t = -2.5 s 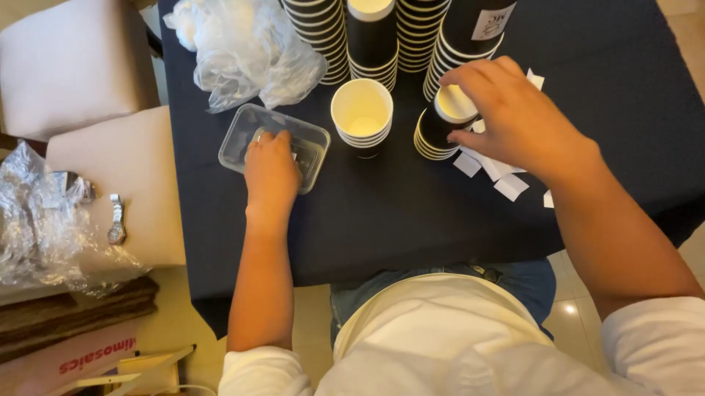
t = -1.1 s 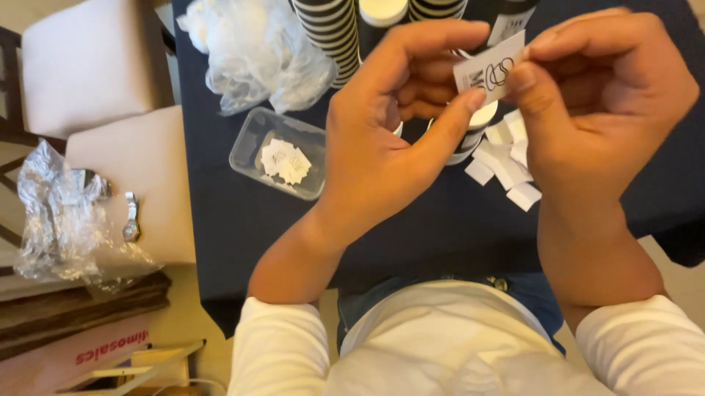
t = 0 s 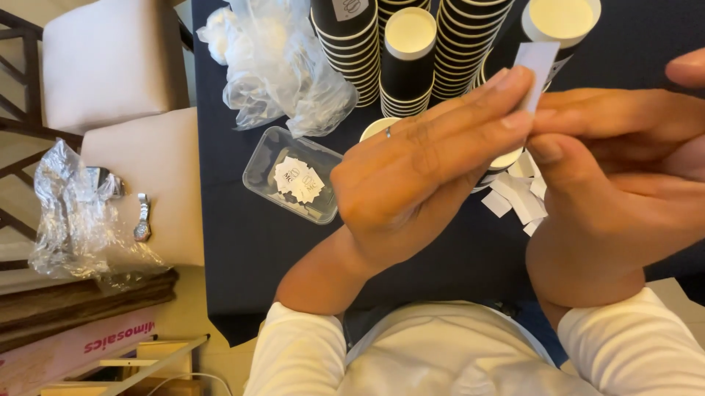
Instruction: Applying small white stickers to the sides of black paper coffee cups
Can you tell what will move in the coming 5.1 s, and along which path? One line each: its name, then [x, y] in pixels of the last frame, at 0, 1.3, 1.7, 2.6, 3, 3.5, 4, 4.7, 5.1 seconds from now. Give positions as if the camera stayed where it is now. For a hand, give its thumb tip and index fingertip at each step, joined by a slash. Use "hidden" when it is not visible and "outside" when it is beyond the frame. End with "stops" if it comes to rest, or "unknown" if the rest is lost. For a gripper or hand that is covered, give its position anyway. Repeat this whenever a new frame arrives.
white MC logo sticker: [535, 73] [538, 86] stops
left hand: [499, 150]/[519, 116] [517, 164]/[528, 135] [517, 164]/[527, 137] [511, 164]/[527, 137] [516, 165]/[525, 138] stops
right hand: [534, 112]/[615, 80] [533, 140]/[550, 133] [536, 141]/[550, 131] [534, 133]/[551, 137] [532, 133]/[552, 134] [530, 136]/[551, 135] [530, 128]/[548, 136] [533, 135]/[552, 135] [533, 138]/[552, 138]

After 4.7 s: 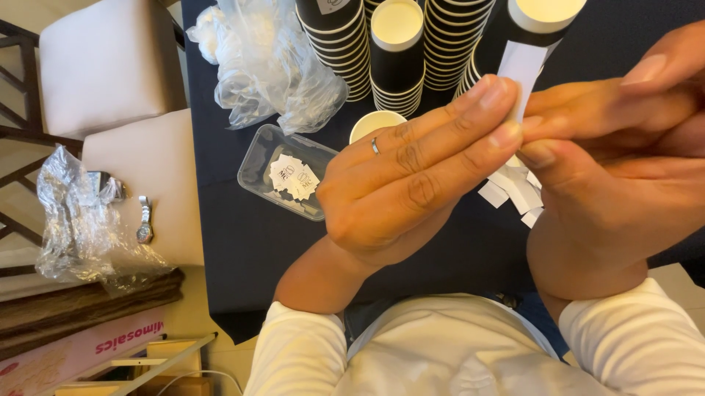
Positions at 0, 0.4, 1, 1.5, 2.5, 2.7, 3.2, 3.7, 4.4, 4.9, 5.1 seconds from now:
white MC logo sticker: [522, 74] [522, 75] [523, 75] [524, 76] [527, 82] [513, 85] [513, 84] [504, 89] [513, 97] [516, 82] [533, 89]
left hand: [501, 153]/[504, 128] [504, 152]/[505, 128] [501, 154]/[505, 131] [501, 153]/[505, 133] [514, 172]/[499, 125] [500, 153]/[487, 123] [492, 155]/[482, 125] [500, 158]/[487, 136] [508, 156]/[483, 128] [473, 120]/[478, 109] [492, 147]/[495, 130]
right hand: [519, 123]/[539, 123] [519, 126]/[540, 126] [514, 123]/[541, 125] [516, 125]/[541, 126] [520, 108]/[614, 93] [502, 104]/[532, 135] [511, 117]/[571, 104] [510, 130]/[549, 116] [490, 116]/[527, 148] [509, 117]/[626, 59] [519, 122]/[624, 38]

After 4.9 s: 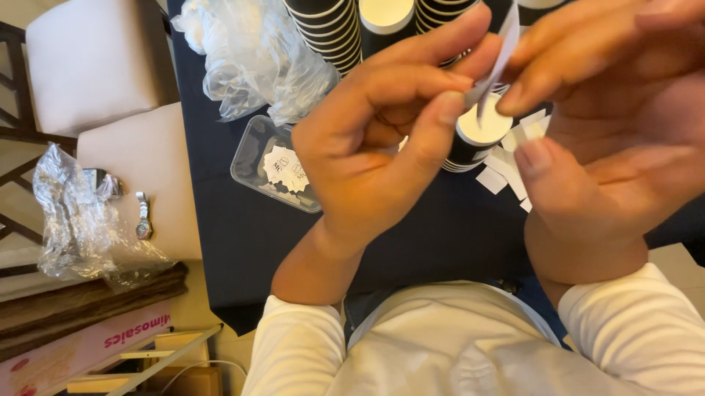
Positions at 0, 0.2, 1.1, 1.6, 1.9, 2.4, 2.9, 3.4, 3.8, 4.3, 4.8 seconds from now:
white MC logo sticker: [501, 61] [519, 68] [485, 149] [485, 133] [487, 131] [472, 137] [487, 162] [474, 160] [476, 182] [456, 184] [452, 183]
black paper coffee cup: hidden hidden hidden hidden hidden hidden [379, 183] [392, 170] [440, 181] [436, 183] [429, 177]
black paper coffee cup: hidden hidden hidden hidden hidden hidden [379, 177] [390, 163] [434, 129] [433, 136] [426, 134]
short stack of black paper cups: [366, 129] [366, 129] [366, 129] [366, 129] [366, 129] [366, 129] [366, 129] [386, 133] [430, 108] [431, 122] [424, 120]
left hand: [456, 103]/[461, 91] [476, 132]/[479, 113] [472, 153]/[446, 111] [481, 155]/[464, 115] [485, 157]/[467, 115] [465, 141]/[433, 112] [404, 142]/[370, 97] [421, 165]/[363, 122] [415, 158]/[436, 134] [419, 169]/[432, 143] [450, 175]/[424, 136]
right hand: [497, 99]/[617, 31] [506, 104]/[616, 8] [514, 152]/[570, 73] [497, 123]/[600, 71] [493, 123]/[626, 53] [487, 146]/[561, 83] [491, 161]/[471, 137] [479, 151]/[473, 144] [481, 178]/[491, 166] [461, 176]/[479, 176] [455, 172]/[478, 174]

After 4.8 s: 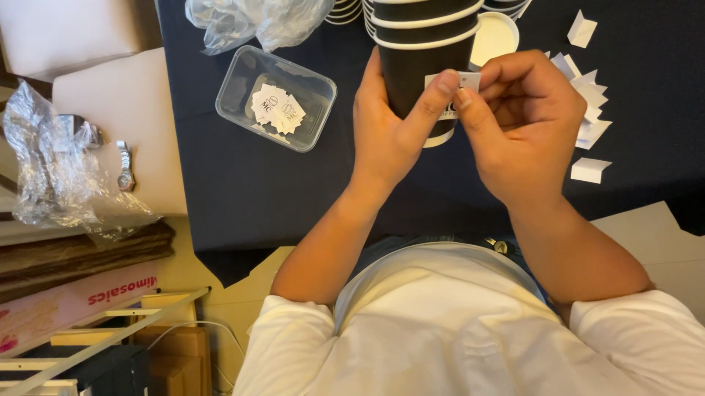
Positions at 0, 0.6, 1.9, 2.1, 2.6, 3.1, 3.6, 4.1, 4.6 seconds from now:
white MC logo sticker: [451, 96] [448, 97] [462, 114] [459, 121] [458, 125] [507, 87] [466, 74] [465, 77] [462, 71]
black paper coffee cup: [427, 88] [436, 89] [457, 108] [456, 109] [463, 108] [523, 59] [482, 48] [473, 49] [473, 44]
black paper coffee cup: [426, 34] [435, 31] [453, 66] [453, 77] [441, 84] [354, 44] [399, 122] stops
short stack of black paper cups: [426, 11] [432, 12] [450, 29] [445, 25] [434, 19] outside [402, 87] stops
left hand: [450, 77]/[424, 44] [437, 77]/[433, 59] [461, 80]/[443, 18] [465, 80]/[451, 21] [484, 67]/[460, 4] [411, 32]/outside [425, 123]/[385, 72] [424, 139]/[365, 56] [295, 103]/[293, 89]
right hand: [455, 84]/[479, 86] [474, 81]/[491, 77] [492, 104]/[484, 28] [475, 151]/[472, 28] [423, 133]/[476, 44] [509, 117]/[563, 19] [462, 77]/[488, 10] [465, 80]/[483, 23] [462, 83]/[485, 26]

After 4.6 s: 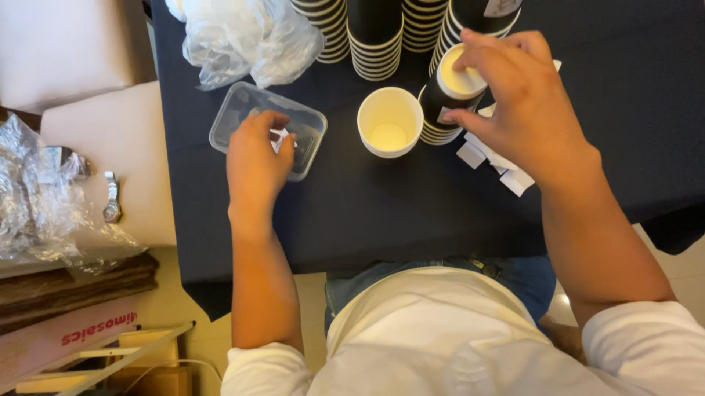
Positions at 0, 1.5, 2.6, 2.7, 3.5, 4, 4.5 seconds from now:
white MC logo sticker: hidden hidden hidden hidden hidden [279, 128] [364, 88]
left hand: [290, 138]/[288, 125] [290, 133]/[286, 119] [281, 139]/[280, 120] [277, 141]/[277, 122] [297, 146]/[282, 126] [287, 130]/[276, 106] [370, 109]/[352, 64]
right hand: [446, 120]/[464, 72] [449, 112]/[456, 65] [445, 113]/[454, 64] [445, 112]/[456, 63] [439, 107]/[459, 59] [438, 105]/[463, 57] [411, 151]/[433, 104]

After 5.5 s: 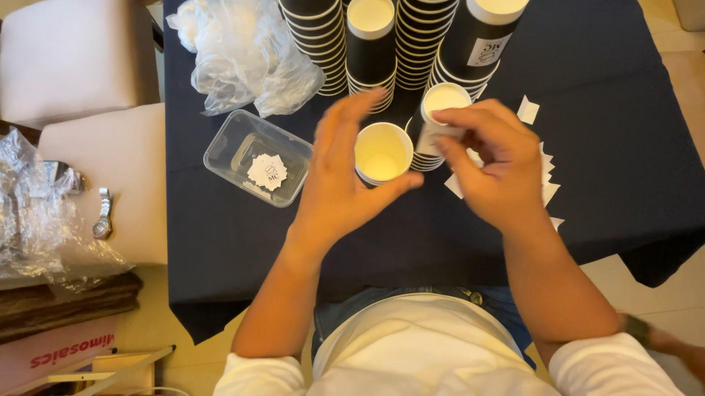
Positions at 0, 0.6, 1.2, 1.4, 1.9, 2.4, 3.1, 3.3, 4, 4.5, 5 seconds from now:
black paper coffee cup: [383, 185] [391, 169] [406, 178] [417, 173] [418, 162] [475, 141] [427, 157] [441, 176] [414, 204] stops
short stack of black paper cups: [383, 153] [377, 113] [398, 120] [401, 113] [355, 115] [358, 143] stops
white MC logo sticker: [438, 139] [491, 183] [474, 178] [472, 170] [452, 181] [526, 162] [487, 168] [526, 150] [467, 154] [473, 154] [471, 160]
left hand: [424, 181]/[380, 94] [372, 162]/[407, 136] [421, 170]/[394, 112] [410, 153]/[393, 95] [399, 140]/[347, 89] [391, 163]/[344, 120] [447, 184]/[423, 122] [464, 224]/[423, 136] [444, 212]/[417, 163] [451, 169]/[457, 166] [458, 199]/[471, 188]
right hand: [440, 137]/[440, 113] [497, 162]/[482, 177] [400, 198]/[467, 169] [398, 196]/[468, 162] [393, 187]/[455, 174] [451, 190]/[529, 153] [541, 198]/[483, 155] [534, 141]/[521, 143] [467, 152]/[496, 124] [471, 175]/[505, 164] [477, 193]/[554, 178]

